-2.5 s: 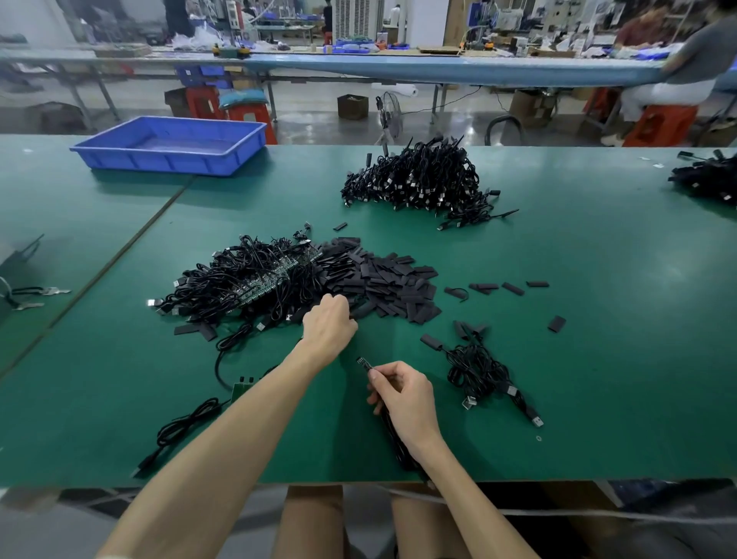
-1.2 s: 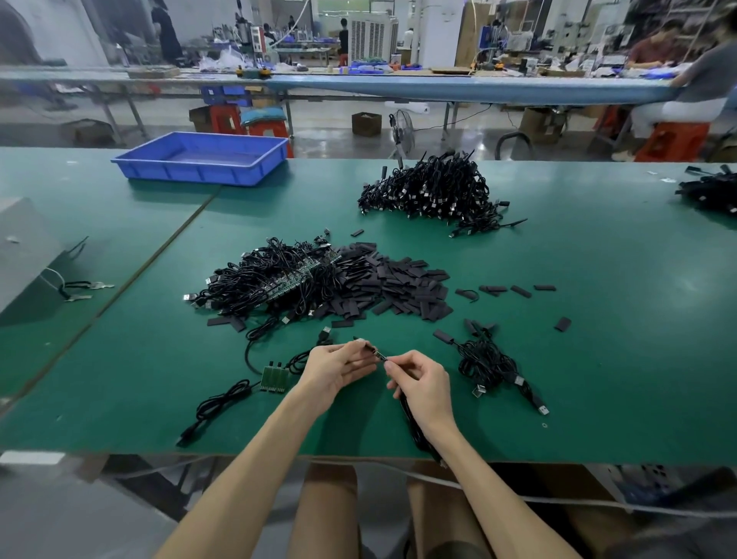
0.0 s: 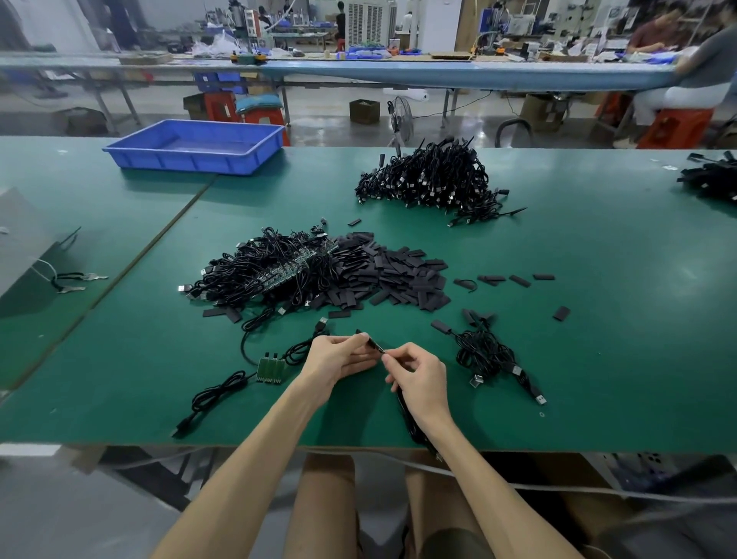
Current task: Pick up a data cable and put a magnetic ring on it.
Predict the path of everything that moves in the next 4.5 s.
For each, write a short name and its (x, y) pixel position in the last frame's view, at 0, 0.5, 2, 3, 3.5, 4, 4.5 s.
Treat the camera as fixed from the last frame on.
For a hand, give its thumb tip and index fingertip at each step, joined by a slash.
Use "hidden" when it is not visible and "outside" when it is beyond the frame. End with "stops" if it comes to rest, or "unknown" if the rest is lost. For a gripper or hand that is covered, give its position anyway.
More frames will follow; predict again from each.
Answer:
black bundled USB cable: (410, 417) (409, 417) (402, 413) (402, 412) (407, 414) (407, 414) (440, 381)
flat black magnetic ring sleeve: (368, 341) (373, 345) (372, 348) (374, 349) (375, 348) (376, 350) (436, 321)
left hand: (370, 338)/(372, 346) (374, 341)/(376, 350) (376, 351)/(383, 352) (377, 349)/(380, 332) (376, 347)/(380, 335) (382, 351)/(380, 335) (308, 345)/(302, 330)
right hand: (386, 359)/(387, 362) (382, 359)/(382, 359) (382, 360)/(387, 359) (382, 360)/(388, 363) (381, 360)/(386, 364) (383, 363)/(389, 366) (429, 322)/(433, 326)

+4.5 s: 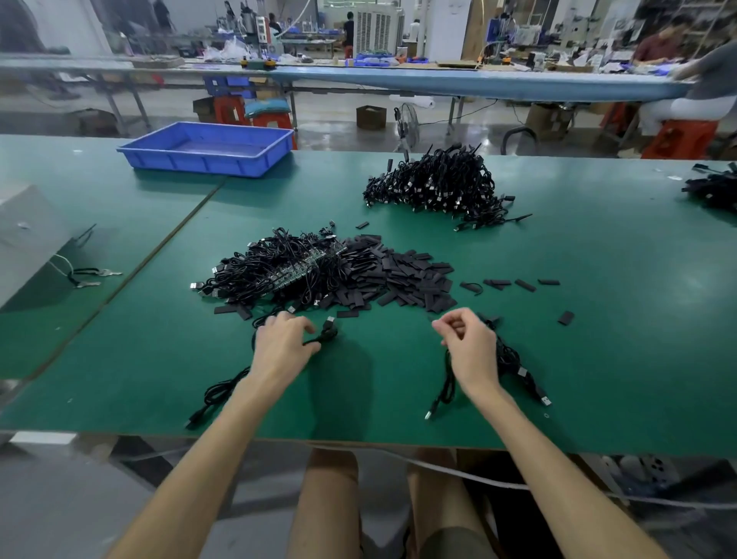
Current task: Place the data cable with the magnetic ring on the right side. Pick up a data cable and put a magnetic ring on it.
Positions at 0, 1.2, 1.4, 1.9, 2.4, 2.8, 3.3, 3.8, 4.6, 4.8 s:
black bundled USB cable: (447, 380) (455, 360) stops
black bundled USB cable: (260, 322) (308, 332) (307, 332) (313, 329) (359, 354) (362, 369) (353, 346) (359, 377) (354, 397) (353, 395)
black bundled USB cable: (322, 335) (370, 340) (371, 340) (364, 334) (355, 334) (357, 338) (314, 325) (319, 328) stops
black bundled USB cable: (219, 393) (334, 394) (334, 395) (325, 400) (316, 406) (308, 410) (289, 396) (271, 383) stops
left hand: (317, 344)/(311, 328) (364, 369)/(362, 362) (365, 370)/(364, 363) (343, 364)/(349, 358) (359, 375)/(349, 330) (351, 365)/(347, 344) (294, 337)/(281, 314) (390, 324)/(403, 317) (383, 347)/(383, 353) (381, 344)/(381, 354)
right hand: (436, 323)/(440, 326) (370, 374)/(369, 370) (374, 374)/(371, 372) (385, 357)/(382, 351) (396, 336)/(387, 327) (397, 350)/(396, 339) (418, 328)/(413, 318) (407, 316)/(415, 309) (380, 348)/(379, 355) (378, 354)/(374, 360)

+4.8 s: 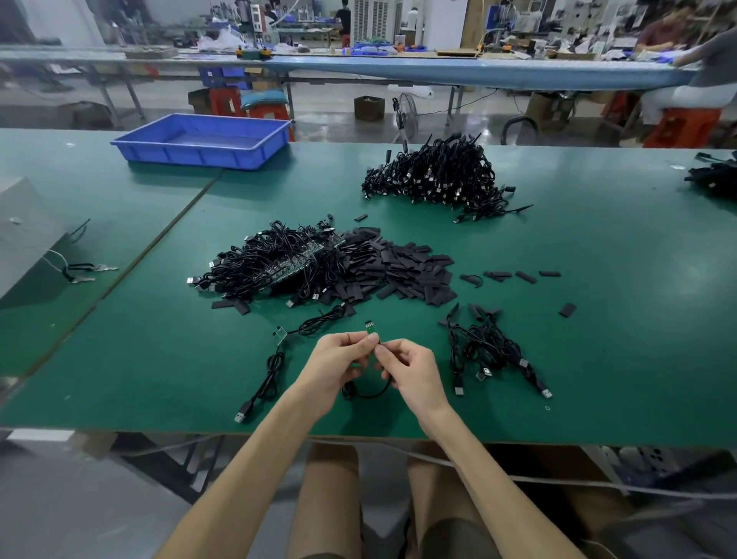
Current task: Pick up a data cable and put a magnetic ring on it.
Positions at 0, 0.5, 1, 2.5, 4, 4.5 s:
left hand: (380, 338)/(380, 348) (379, 332)/(375, 346) (385, 329)/(384, 343) (382, 350)/(387, 362) (360, 344)/(363, 337) (358, 341)/(365, 334)
right hand: (377, 348)/(373, 354) (374, 345)/(367, 354) (383, 334)/(374, 360) (394, 343)/(390, 366) (388, 351)/(398, 370) (379, 354)/(393, 372)

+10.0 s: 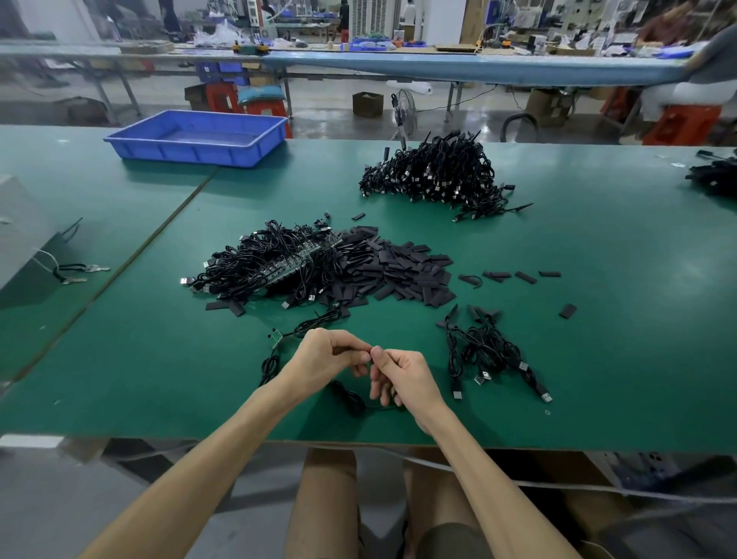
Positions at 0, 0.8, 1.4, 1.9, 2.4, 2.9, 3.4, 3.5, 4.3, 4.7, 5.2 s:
black bundled USB cable: (351, 401) (352, 403) (355, 405) (357, 418) (357, 415) (356, 412) (355, 415) (355, 417) (356, 415) (422, 372) (430, 347)
flat black magnetic ring sleeve: (366, 355) (366, 357) (357, 362) (359, 361) (365, 360) (368, 361) (361, 361) (360, 364) (368, 349) (447, 290) hidden
black bundled USB cable: (313, 323) (313, 323) (313, 323) (313, 323) (313, 323) (313, 323) (313, 323) (313, 323) (313, 323) (315, 328) (349, 331)
black bundled USB cable: (269, 369) (269, 369) (269, 369) (269, 369) (269, 369) (269, 369) (269, 369) (269, 369) (269, 369) (261, 392) (295, 383)
left hand: (365, 357)/(372, 353) (365, 359)/(372, 350) (346, 363)/(362, 352) (350, 354)/(367, 351) (367, 362)/(375, 351) (370, 362)/(377, 351) (354, 363)/(368, 351) (352, 366)/(366, 353) (342, 351)/(350, 338) (290, 343)/(277, 333) (332, 347)/(328, 332)
right hand: (373, 347)/(373, 377) (372, 348)/(369, 375) (369, 349)/(368, 376) (370, 352)/(369, 379) (372, 349)/(370, 376) (373, 349)/(373, 375) (372, 350)/(373, 377) (372, 351)/(373, 379) (379, 346)/(375, 370) (452, 307)/(441, 307) (419, 333)/(430, 301)

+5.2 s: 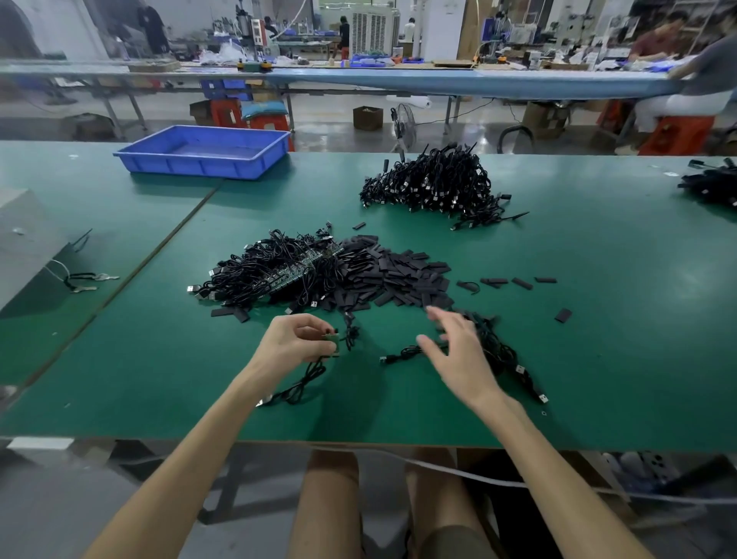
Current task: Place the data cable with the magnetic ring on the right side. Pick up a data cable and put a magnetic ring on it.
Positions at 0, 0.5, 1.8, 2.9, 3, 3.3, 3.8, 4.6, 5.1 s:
black bundled USB cable: (350, 332) (364, 336) (383, 345) (370, 394) (372, 396) (363, 398) (382, 403) (383, 401) (387, 399)
black bundled USB cable: (298, 385) (330, 407) hidden (265, 382) (265, 382) (265, 382) hidden hidden hidden
left hand: (333, 351)/(330, 336) (358, 355)/(356, 345) (310, 325)/(307, 302) (371, 341)/(368, 350) (367, 339)/(366, 353) (366, 340)/(362, 352) (341, 297)/(344, 305) (354, 307)/(348, 301) (359, 296)/(353, 293)
right hand: (418, 336)/(428, 306) (364, 356)/(366, 356) (388, 319)/(385, 316) (373, 353)/(367, 344) (372, 356)/(366, 345) (362, 358)/(368, 351) (374, 365)/(372, 376) stops

